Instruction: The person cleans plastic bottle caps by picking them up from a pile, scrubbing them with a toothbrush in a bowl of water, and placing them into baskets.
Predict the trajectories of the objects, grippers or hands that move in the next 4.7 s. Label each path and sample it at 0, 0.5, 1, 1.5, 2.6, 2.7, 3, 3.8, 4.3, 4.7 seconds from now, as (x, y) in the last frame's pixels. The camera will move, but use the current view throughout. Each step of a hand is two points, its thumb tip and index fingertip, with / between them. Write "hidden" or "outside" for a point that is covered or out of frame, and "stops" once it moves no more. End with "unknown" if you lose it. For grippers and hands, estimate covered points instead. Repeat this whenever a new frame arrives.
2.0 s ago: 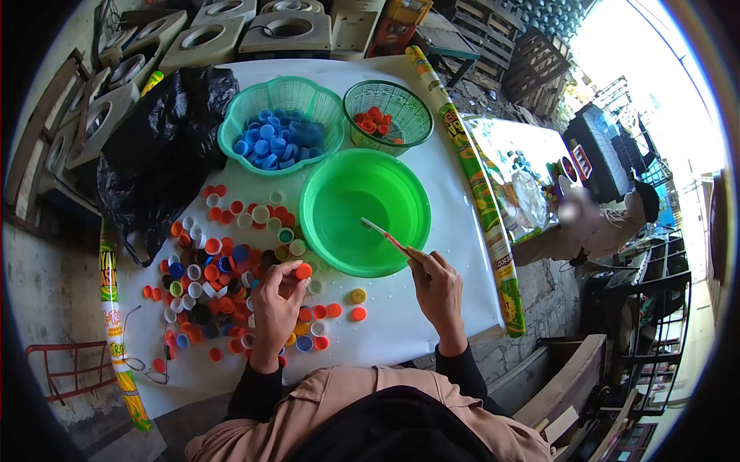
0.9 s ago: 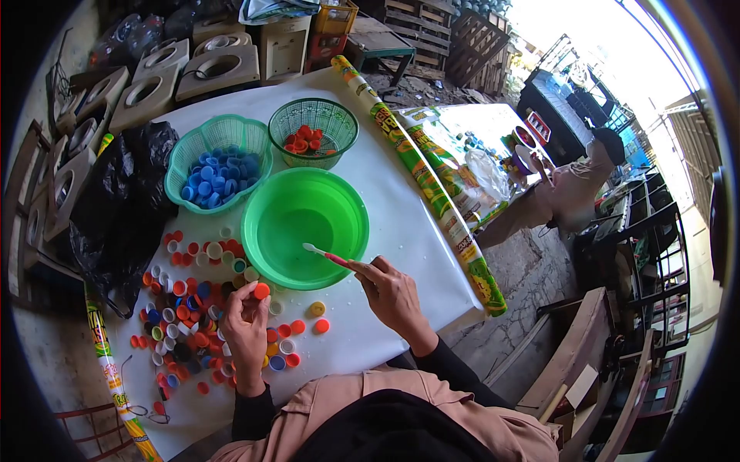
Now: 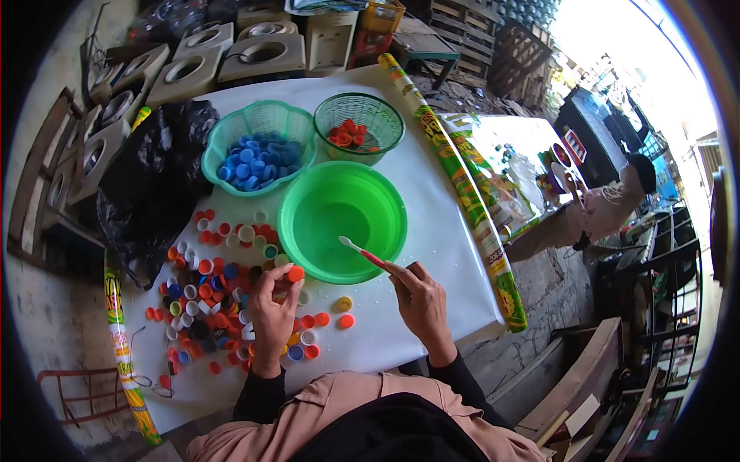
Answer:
pink and white toothbrush: (369, 255) (370, 254) (373, 255) (376, 253) (368, 254) (376, 249) (372, 241) (373, 243) (395, 234) (398, 235)
orange bottle cap: (296, 274) (295, 274) (314, 253) (329, 240) (328, 235) (329, 234) (324, 229) (322, 233) (338, 225) hidden
left hand: (298, 284)/(289, 268) (298, 283)/(290, 267) (315, 261)/(311, 244) (330, 248)/(326, 231) (330, 239)/(327, 230) (329, 238)/(326, 231) (321, 222)/(324, 235) (329, 235)/(318, 221) (344, 227)/(336, 216) (347, 138)/(340, 119)
right hand: (393, 278)/(387, 264) (390, 272)/(384, 262) (396, 278)/(391, 266) (404, 280)/(400, 265) (396, 275)/(392, 264) (400, 266)/(396, 255) (398, 261)/(391, 250) (400, 248)/(391, 240) (417, 249)/(409, 239) (425, 248)/(418, 239)

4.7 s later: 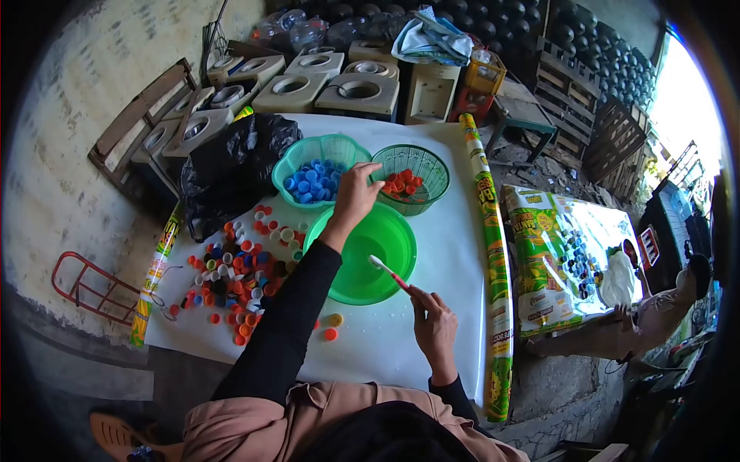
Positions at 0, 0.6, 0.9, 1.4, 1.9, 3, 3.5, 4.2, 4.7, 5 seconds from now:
pink and white toothbrush: (395, 277) (390, 277) (388, 280) (381, 282) (381, 281) (387, 280) (385, 282) (384, 273) (372, 272) (387, 263)
orange bottle cap: (300, 319) (300, 319) (300, 319) (300, 319) hidden (309, 321) (314, 314) (348, 258) stops
left hand: (381, 183)/(379, 165) (282, 278)/(280, 271) (293, 317)/(287, 303) (280, 307)/(279, 303) (308, 332)/(304, 316) (309, 326)/(309, 315) (307, 311)/(315, 306) (348, 262)/(351, 255) stops
right hand: (415, 297)/(413, 288) (410, 298)/(409, 287) (407, 299)/(407, 290) (401, 303)/(400, 293) (401, 303)/(398, 291) (408, 305)/(404, 290) (406, 306)/(402, 292) (400, 294)/(400, 283) (391, 291)/(389, 283) (401, 277)/(401, 270)

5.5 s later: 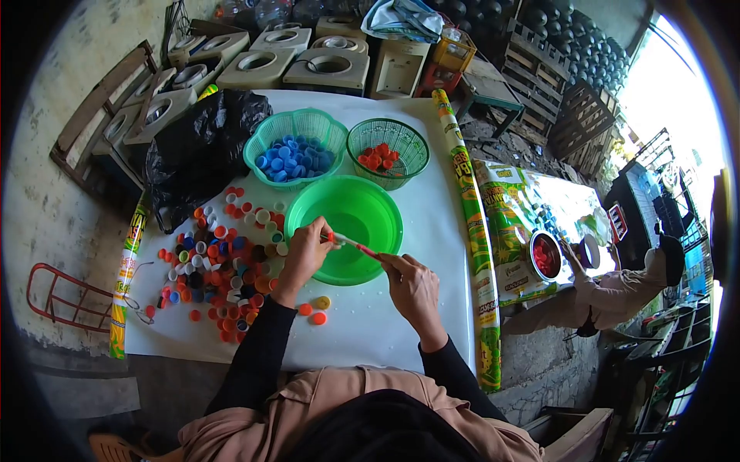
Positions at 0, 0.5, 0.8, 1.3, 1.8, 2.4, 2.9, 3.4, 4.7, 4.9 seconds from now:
pink and white toothbrush: (362, 247) (376, 247) (395, 246) (393, 256) (380, 253) (366, 241) (368, 237) (382, 237) (373, 244) (372, 245)
orange bottle cap: (330, 237) (337, 236) (350, 213) hidden hidden hidden hidden hidden hidden hidden
orange bottle cap: hidden hidden hidden hidden hidden hidden (312, 216) (334, 225) (331, 235) (331, 234)
left hand: (335, 244)/(326, 234) (345, 245)/(337, 233) (352, 225)/(350, 212) (336, 183)/(335, 169) (238, 219)/(238, 208) (236, 215)/(234, 210) (307, 214)/(310, 214) (335, 226)/(328, 218) (335, 229)/(333, 229) (334, 222)/(330, 230)
right hand: (387, 263)/(383, 255) (396, 262)/(393, 254) (413, 264)/(412, 257) (413, 275)/(411, 266) (401, 272)/(399, 262) (383, 254)/(383, 247) (390, 260)/(388, 249) (397, 255)/(393, 245) (395, 258)/(390, 251) (396, 262)/(392, 254)

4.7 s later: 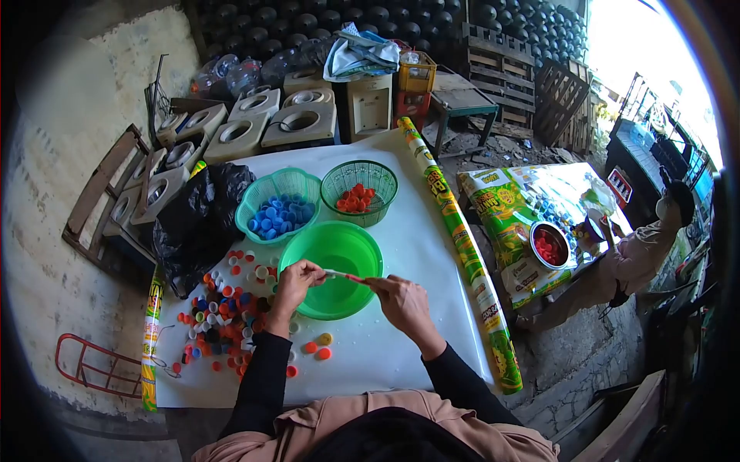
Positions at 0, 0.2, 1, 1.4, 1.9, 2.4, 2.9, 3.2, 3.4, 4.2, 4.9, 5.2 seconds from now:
pink and white toothbrush: (351, 277) (351, 278) (377, 280) (377, 281) (367, 284) (363, 279) (353, 280) (344, 283) (350, 285) (351, 285) (345, 286) (355, 284)
orange bottle cap: (319, 277) (319, 276) (341, 198) hidden hidden hidden hidden hidden hidden hidden hidden hidden
orange bottle cap: hidden hidden hidden hidden hidden (240, 278) (253, 287) (302, 276) (322, 281) (316, 280) stops
left hand: (322, 271)/(320, 271) (319, 265)/(318, 273) (348, 199)/(341, 188) (251, 230)/(250, 226) (239, 256)/(238, 254) (249, 278)/(242, 274) (255, 289)/(250, 285) (296, 277)/(300, 270) (312, 275)/(317, 270) (322, 284)/(315, 275) (320, 283)/(314, 276) (315, 281)/(312, 274)
right hand: (373, 286)/(369, 280) (376, 289)/(372, 282) (396, 296)/(394, 288) (398, 296)/(395, 289) (389, 301)/(386, 293) (386, 295)/(384, 287) (371, 287)/(369, 282) (369, 301)/(365, 292) (373, 300)/(369, 290) (378, 292)/(368, 285) (365, 295)/(362, 289) (373, 297)/(373, 291)

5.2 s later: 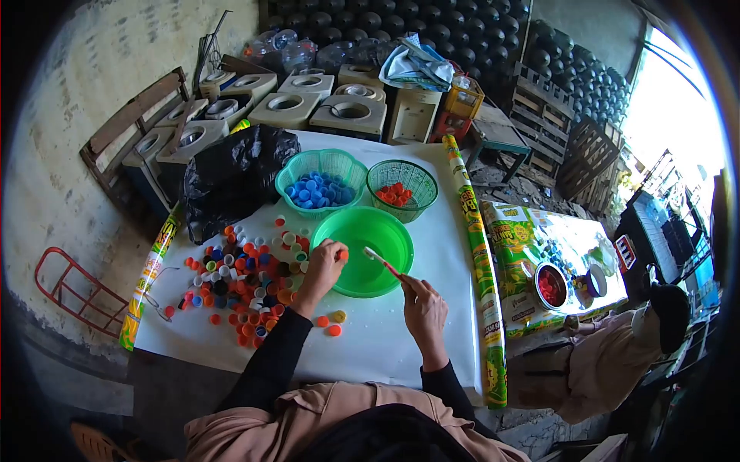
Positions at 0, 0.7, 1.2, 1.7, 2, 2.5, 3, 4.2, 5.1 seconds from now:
pink and white toothbrush: (390, 268) (389, 283) (380, 278) (377, 269) (353, 249) (334, 258) (341, 257) (370, 261) (373, 254)
orange bottle cap: (280, 222) (280, 222) (287, 232) (297, 245) (322, 273) (323, 283) (326, 284) (346, 247) (342, 243)
white bottle cap: (280, 218) (280, 218) (285, 227) (293, 239) (321, 266) (321, 274) (294, 277) hidden hidden
left hand: (346, 258)/(345, 251) (344, 184)/(340, 177) (285, 222)/(282, 218) (287, 239)/(288, 239) (316, 267)/(316, 266) (319, 279)/(320, 270) (295, 283)/(294, 271) (349, 253)/(348, 247) (345, 248)/(344, 243)
right hand: (404, 284)/(404, 278) (403, 305)/(403, 296) (396, 300)/(396, 291) (388, 294)/(391, 287) (334, 281)/(347, 272) (323, 287)/(329, 287) (326, 287)/(329, 290) (380, 280)/(377, 269) (385, 266)/(381, 262)

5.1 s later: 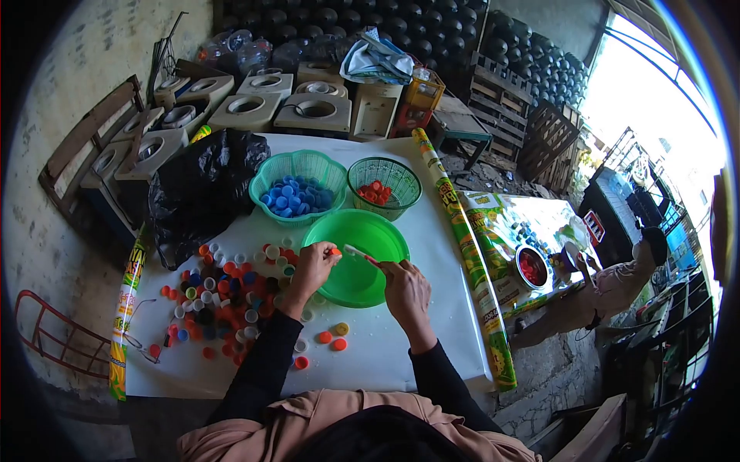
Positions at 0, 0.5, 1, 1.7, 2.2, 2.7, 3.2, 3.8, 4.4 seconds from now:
pink and white toothbrush: (371, 260) (373, 257) (368, 267) (372, 257) (387, 265) (401, 280) (392, 279) stops
orange bottle cap: (332, 251) (335, 249) (337, 251) (335, 251) (342, 258) (374, 185) hidden hidden hidden
left hand: (337, 256)/(335, 251) (336, 244)/(335, 253) (338, 241)/(338, 254) (339, 253)/(335, 245) (341, 260)/(345, 252) (371, 192)/(373, 178) (271, 252)/(274, 242) (266, 259)/(267, 248) (258, 255)/(265, 249)
right hand: (386, 271)/(381, 267) (390, 273)/(384, 268) (386, 276)/(382, 270) (389, 268)/(385, 262) (403, 279)/(401, 275) (417, 297)/(415, 291) (409, 297)/(407, 290) stops

